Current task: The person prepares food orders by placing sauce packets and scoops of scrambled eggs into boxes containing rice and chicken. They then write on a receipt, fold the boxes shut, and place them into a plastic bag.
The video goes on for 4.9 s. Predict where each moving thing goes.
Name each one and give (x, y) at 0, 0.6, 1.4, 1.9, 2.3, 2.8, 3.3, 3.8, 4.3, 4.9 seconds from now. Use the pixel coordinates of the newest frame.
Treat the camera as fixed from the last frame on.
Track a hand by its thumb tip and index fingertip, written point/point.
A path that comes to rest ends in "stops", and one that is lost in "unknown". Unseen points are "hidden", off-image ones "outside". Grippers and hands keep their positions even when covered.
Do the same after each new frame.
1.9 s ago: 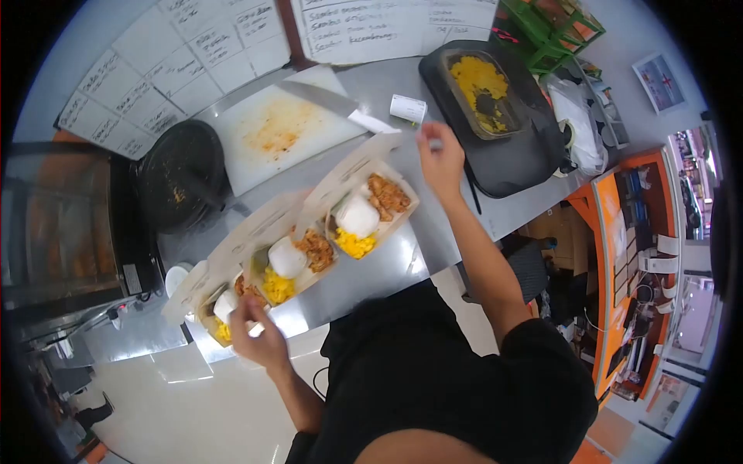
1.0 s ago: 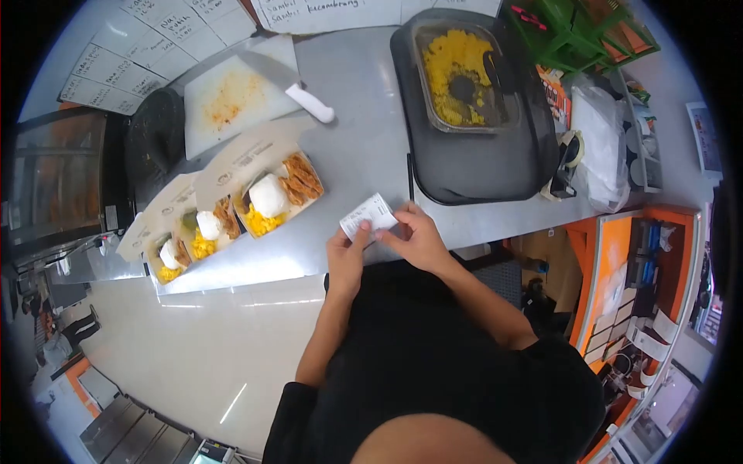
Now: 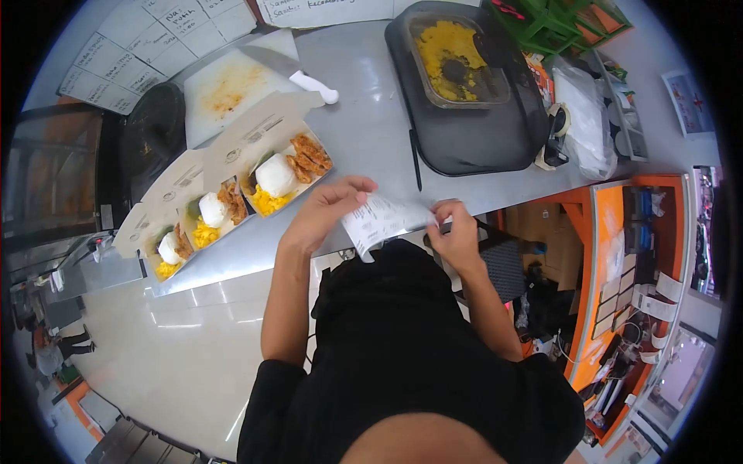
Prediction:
white paper receipt: (384, 219) (394, 211) (416, 241) (375, 193) (380, 184) (398, 165) stops
black pen: (416, 160) (416, 160) (416, 160) (415, 148) (414, 138) (415, 168) (415, 221) (410, 197) (424, 184) (393, 170)
left hand: (364, 191)/(372, 194) (382, 176)/(389, 165) (395, 229)/(397, 210) (369, 218)/(357, 193) (382, 220)/(371, 174) (386, 227)/(366, 168) unknown
right hand: (426, 218)/(435, 207) (398, 221)/(399, 211) (424, 238)/(411, 220) (364, 154)/(349, 140) (400, 160)/(402, 148) (429, 182)/(435, 174) (397, 215)/(397, 211) (387, 192)/(395, 189) (407, 186)/(416, 183) (402, 188)/(410, 182)

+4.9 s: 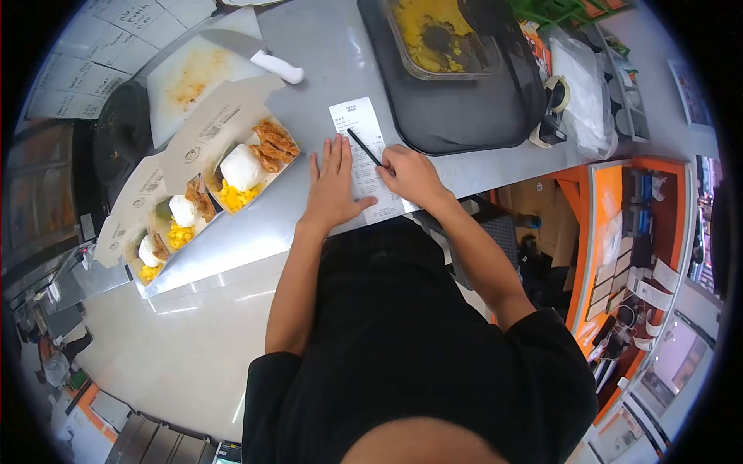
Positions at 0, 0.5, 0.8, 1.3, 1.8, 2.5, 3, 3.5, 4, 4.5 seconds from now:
black pen: (368, 152) (378, 163) (363, 147) (371, 155) (378, 161) stops
orange Mang Katsu meal box: (251, 165) (251, 165) (251, 165) (251, 165) (274, 161) (273, 167) (278, 175) stops
left hand: (373, 199)/(342, 137) (380, 191)/(354, 131) (292, 190)/(268, 170) (185, 171)/(163, 160) (229, 188)/(213, 164) (230, 189)/(219, 163) (237, 197)/(225, 175) (249, 206)/(235, 181) (245, 202)/(234, 180) (279, 221)/(259, 167)
right hand: (378, 171)/(388, 164) (401, 158)/(407, 159) (356, 151)/(362, 144) (290, 126)/(296, 102) (333, 151)/(333, 140) (322, 165)/(312, 132) (326, 173)/(314, 141) (314, 172)/(321, 142) (316, 171)/(325, 147) (302, 209)/(281, 163)

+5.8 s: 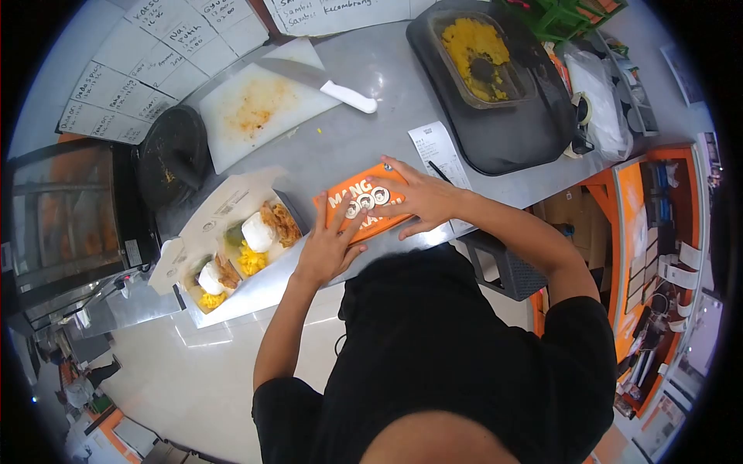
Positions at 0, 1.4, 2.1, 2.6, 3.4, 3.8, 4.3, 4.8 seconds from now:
orange Mang Katsu meal box: (366, 203) (368, 199) (367, 198) (364, 201) (365, 199) (362, 198) (356, 164) (356, 164)
orange Mang Katsu meal box: (261, 235) (261, 235) (261, 235) (261, 235) (261, 235) (261, 235) (261, 235) (284, 234)
piece of clear tape: hidden hidden (591, 170) (391, 231) (382, 227) hidden hidden hidden
left hand: (363, 241)/(366, 210) (353, 234)/(374, 213) (361, 235)/(373, 211) (368, 233)/(368, 211) (371, 233)/(375, 217) (369, 229)/(371, 216) (202, 259)/(179, 256) (243, 260)/(238, 251)
right hand: (398, 224)/(372, 214) (594, 135)/(589, 136) (585, 171)/(584, 169) (384, 240)/(392, 229) (384, 228)/(400, 225) (396, 217)/(398, 200) (265, 187)/(263, 163) (329, 235)/(317, 225)

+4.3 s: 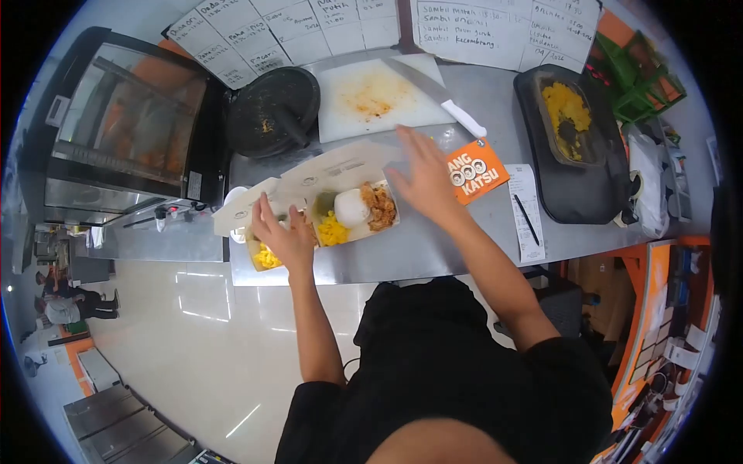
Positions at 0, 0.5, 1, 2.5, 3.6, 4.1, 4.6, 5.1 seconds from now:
orange Mang Katsu meal box: (353, 210) (376, 217) (388, 243) (399, 263) (403, 256) (403, 258) (393, 244) (394, 244)
left hand: (293, 208)/(271, 195) (330, 226)/(331, 216) (344, 240)/(341, 223) (377, 269)/(368, 245) (389, 287)/(392, 254) (392, 292)/(405, 270) (379, 275)/(396, 255) (379, 277)/(395, 257)
right hand: (400, 161)/(407, 139) (427, 228)/(422, 214) (437, 251)/(441, 233) (425, 269)/(432, 231) (425, 280)/(407, 257) (428, 277)/(411, 264) (419, 268)/(407, 247) (424, 271)/(411, 249)

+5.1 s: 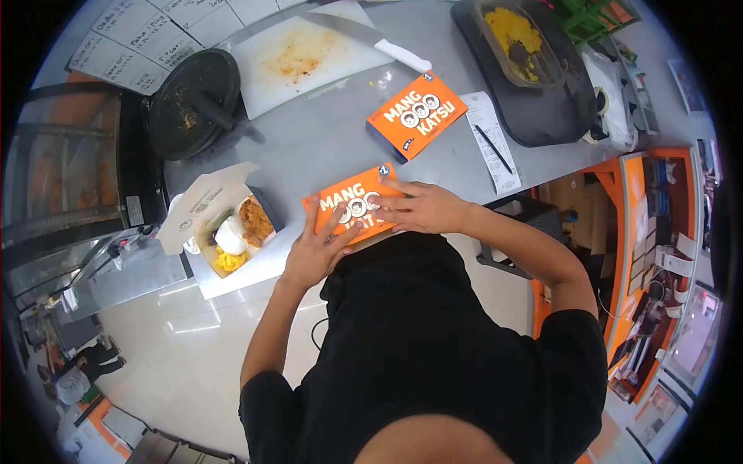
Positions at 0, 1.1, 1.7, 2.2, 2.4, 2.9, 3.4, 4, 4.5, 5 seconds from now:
orange Mang Katsu meal box: (356, 206) (347, 186) (339, 184) (346, 177) (349, 178) (346, 178) (349, 178) (351, 165) (438, 92) (425, 102)
piece of clear tape: hidden hidden (596, 144) (537, 164) (404, 203) (375, 204) (373, 203) hidden hidden hidden
left hand: (350, 247)/(361, 222) (359, 217)/(361, 194) (359, 213)/(355, 190) (361, 212)/(361, 188) (365, 212)/(363, 193) (363, 213)/(362, 195) (367, 211)/(366, 195) (371, 191)/(346, 145) (449, 127)/(441, 75) (164, 243)/(134, 242)
right hand: (397, 228)/(377, 209) (608, 125)/(607, 127) (599, 142)/(596, 140) (541, 170)/(537, 165) (413, 210)/(409, 202) (377, 204)/(395, 190) (376, 199)/(395, 194) (470, 195)/(481, 194) (500, 161)/(509, 164) (289, 176)/(286, 143)

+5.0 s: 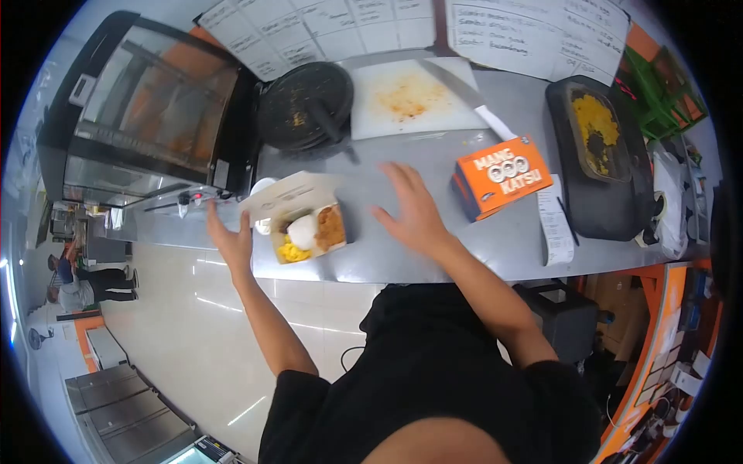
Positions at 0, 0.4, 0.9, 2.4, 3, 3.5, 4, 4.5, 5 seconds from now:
orange Mang Katsu meal box: (306, 232) (312, 232) (314, 235) (317, 233) (317, 235) (320, 237) (326, 234) (389, 228) (395, 223)
left hand: (245, 211)/(219, 199) (278, 242)/(277, 243) (285, 244)/(274, 231) (304, 255)/(301, 221) (303, 263)/(304, 231) (309, 267)/(316, 246) (322, 265)/(330, 246) (389, 260)/(395, 240) (396, 253)/(410, 233)
right hand: (379, 199)/(386, 172) (351, 231)/(350, 213) (353, 241)/(353, 219) (330, 253)/(312, 222) (335, 260)/(317, 240) (341, 265)/(321, 248) (348, 258)/(342, 234) (649, 251)/(650, 250) (654, 224)/(648, 229)

